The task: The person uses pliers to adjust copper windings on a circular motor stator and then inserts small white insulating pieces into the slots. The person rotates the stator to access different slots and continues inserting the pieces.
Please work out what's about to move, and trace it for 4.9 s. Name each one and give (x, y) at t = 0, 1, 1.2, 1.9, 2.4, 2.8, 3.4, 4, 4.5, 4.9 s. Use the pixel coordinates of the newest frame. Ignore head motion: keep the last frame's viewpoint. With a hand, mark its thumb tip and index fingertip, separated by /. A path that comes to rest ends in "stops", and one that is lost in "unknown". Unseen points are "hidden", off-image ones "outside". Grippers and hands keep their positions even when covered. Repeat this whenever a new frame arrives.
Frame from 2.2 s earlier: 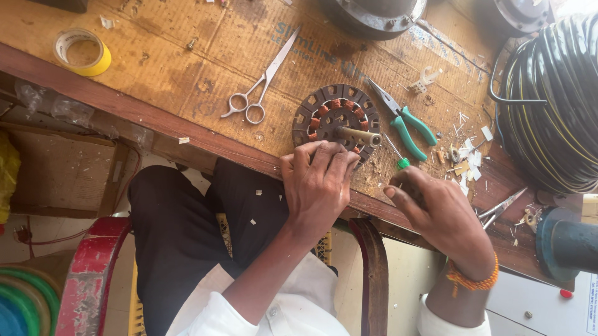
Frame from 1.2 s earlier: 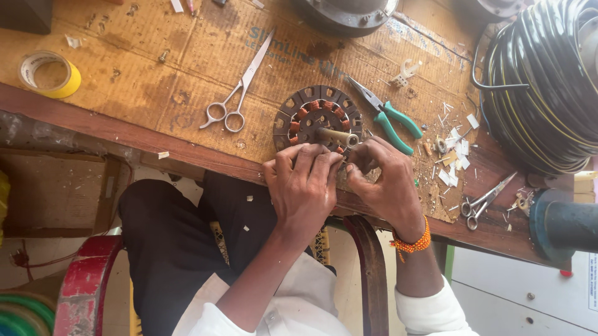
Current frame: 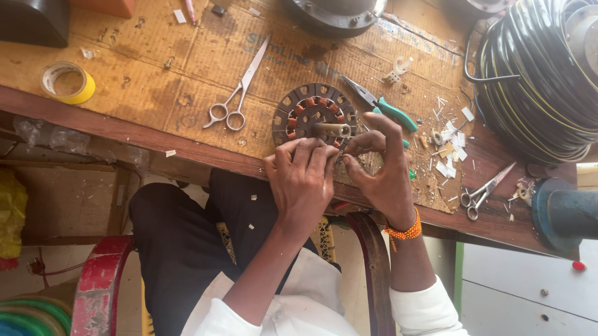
circular motor stator with copper windings: (315, 124) (309, 120) (310, 124) (327, 130) stops
small steel scissors: (485, 191) (485, 191) (485, 191) (490, 191) (490, 195) (505, 226) (414, 253) (415, 268) (467, 267) (441, 213)
left hand: (334, 157)/(330, 146) (332, 155)/(329, 146) (340, 163)/(335, 149) (335, 137)/(330, 119) (329, 167)/(305, 165) (307, 171)/(300, 173) (304, 199)/(312, 201) (299, 173)/(288, 162) (258, 187)/(260, 165) (312, 188)/(304, 174)
right hand: (346, 158)/(368, 115) (460, 179)/(481, 151) (507, 185)/(509, 177) (486, 211)/(518, 165) (506, 214)/(511, 201) (523, 233)/(530, 226) (408, 257)/(416, 251) (425, 274)/(428, 266) (492, 235)/(491, 232) (475, 191)/(477, 188)

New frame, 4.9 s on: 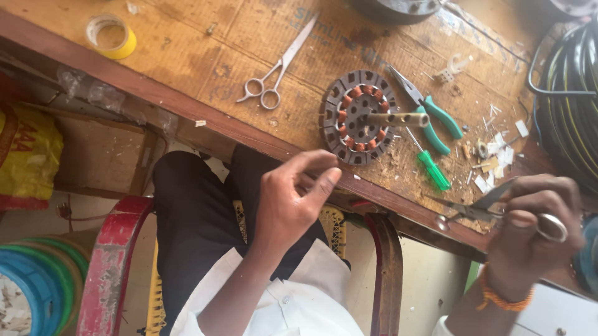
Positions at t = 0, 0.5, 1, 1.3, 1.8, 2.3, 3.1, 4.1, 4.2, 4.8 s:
small steel scissors: (486, 213) (432, 229) (340, 190) (334, 191) (333, 197) (335, 200) (335, 195) (327, 204) (330, 189) (409, 184)
left hand: (338, 172)/(332, 157) (320, 186)/(326, 192) (316, 188)/(315, 195) (313, 186)/(312, 193) (311, 187)/(312, 191) (308, 187)/(309, 191) (307, 187)/(307, 190) (305, 189)/(304, 193) (305, 189)/(304, 193) (310, 193)/(321, 185)
right hand: (519, 204)/(520, 202) (410, 229)/(401, 214) (341, 190)/(337, 177) (335, 194)/(331, 180) (333, 198)/(326, 182) (332, 200)/(327, 183) (332, 198)/(328, 179) (325, 203)/(319, 188) (328, 194)/(325, 177) (384, 178)/(388, 170)

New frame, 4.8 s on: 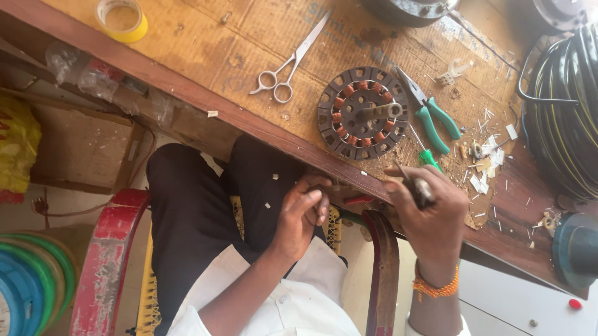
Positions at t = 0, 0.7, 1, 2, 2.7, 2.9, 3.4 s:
small steel scissors: (416, 187) (361, 207) (397, 198) (371, 207) (370, 201) (368, 205) (368, 207)
left hand: (316, 195)/(326, 187) (340, 198)/(351, 192) (340, 202)/(344, 204) stops
right hand: (392, 181)/(395, 173) (349, 204)/(358, 203) (384, 208)/(383, 183) (365, 205)/(363, 196) stops

